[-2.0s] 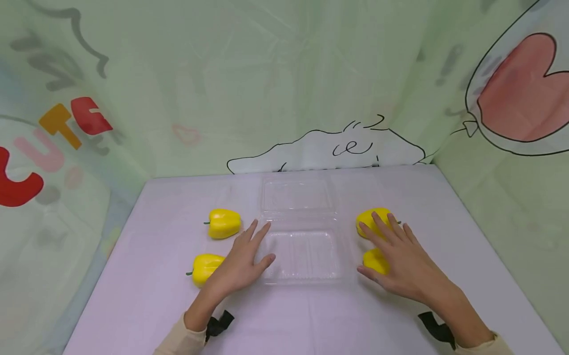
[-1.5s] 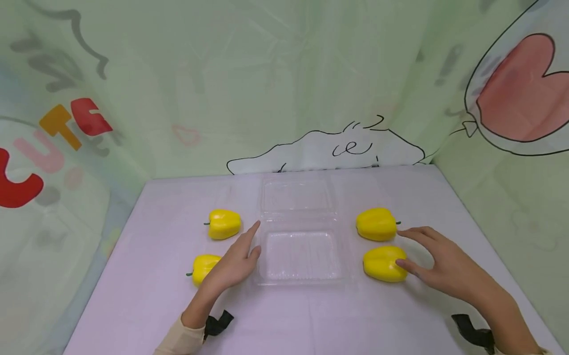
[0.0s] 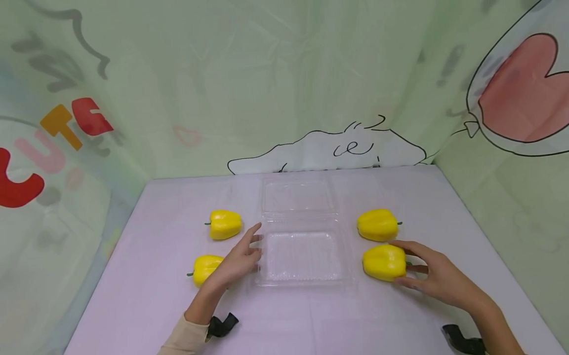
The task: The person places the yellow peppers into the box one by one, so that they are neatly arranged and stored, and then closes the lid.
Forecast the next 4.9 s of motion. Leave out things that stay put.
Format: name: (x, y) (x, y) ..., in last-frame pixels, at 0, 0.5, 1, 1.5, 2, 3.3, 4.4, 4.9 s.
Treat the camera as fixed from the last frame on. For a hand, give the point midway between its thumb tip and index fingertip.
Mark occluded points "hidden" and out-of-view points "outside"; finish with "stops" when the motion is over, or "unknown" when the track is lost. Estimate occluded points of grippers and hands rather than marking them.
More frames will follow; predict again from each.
yellow bell pepper: (385, 262) (384, 255) (375, 246) (354, 249) (342, 251) (327, 260) (323, 261) (322, 263)
right hand: (403, 262) (401, 254) (392, 245) (373, 247) (362, 250) (345, 258) stops

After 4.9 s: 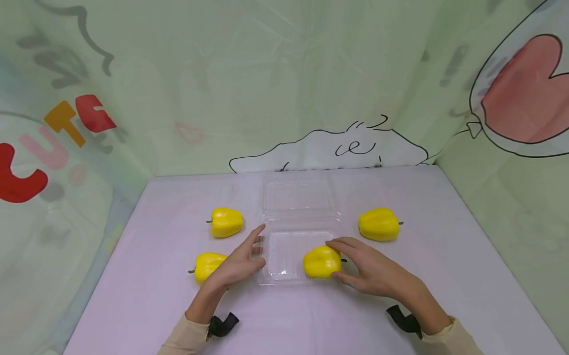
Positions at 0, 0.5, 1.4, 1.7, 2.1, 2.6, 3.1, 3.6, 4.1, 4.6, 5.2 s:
right hand: (343, 260) (343, 259) (344, 255) (352, 248) (372, 231) (390, 222) stops

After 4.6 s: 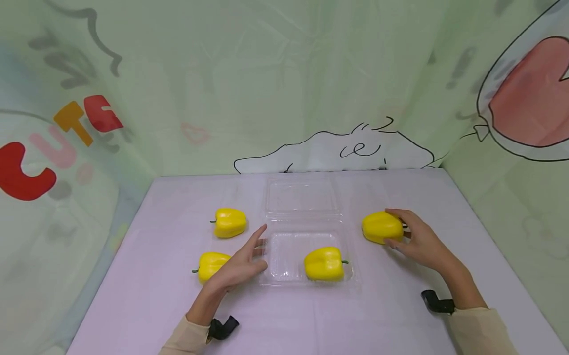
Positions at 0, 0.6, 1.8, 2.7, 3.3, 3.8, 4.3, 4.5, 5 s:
yellow bell pepper: (382, 227) (382, 227) (361, 221) (335, 225) (327, 228) (325, 229) stops
right hand: (398, 227) (398, 227) (378, 223) (352, 225) (343, 227) (340, 229) stops

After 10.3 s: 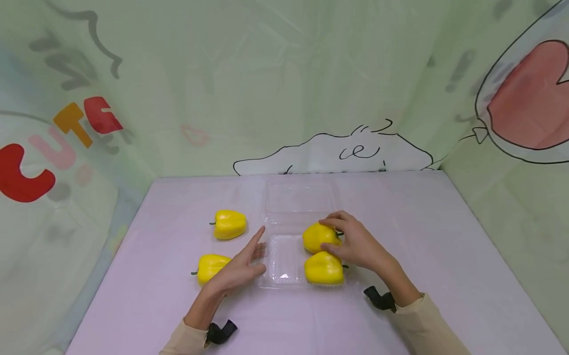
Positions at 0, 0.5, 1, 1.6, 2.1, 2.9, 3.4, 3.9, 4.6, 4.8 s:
left hand: (279, 246) (278, 246) (279, 247) (278, 247) (278, 246) (277, 246) (273, 246) (243, 248) (229, 258) (228, 260)
right hand: (334, 234) (336, 234) (350, 231) (359, 241) (360, 244) stops

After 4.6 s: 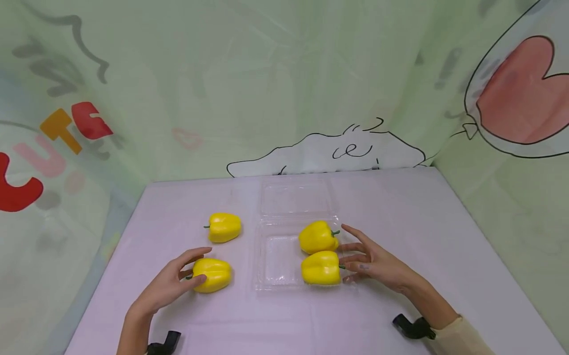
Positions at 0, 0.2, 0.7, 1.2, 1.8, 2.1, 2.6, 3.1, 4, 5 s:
yellow bell pepper: (212, 275) (212, 275) (212, 275) (212, 275) (214, 272) (219, 266) (232, 262) (255, 262) (277, 263) (282, 266)
left hand: (224, 261) (222, 263) (224, 267) (224, 268) (225, 265) (228, 258) (242, 256) (266, 257) (289, 258) (295, 260)

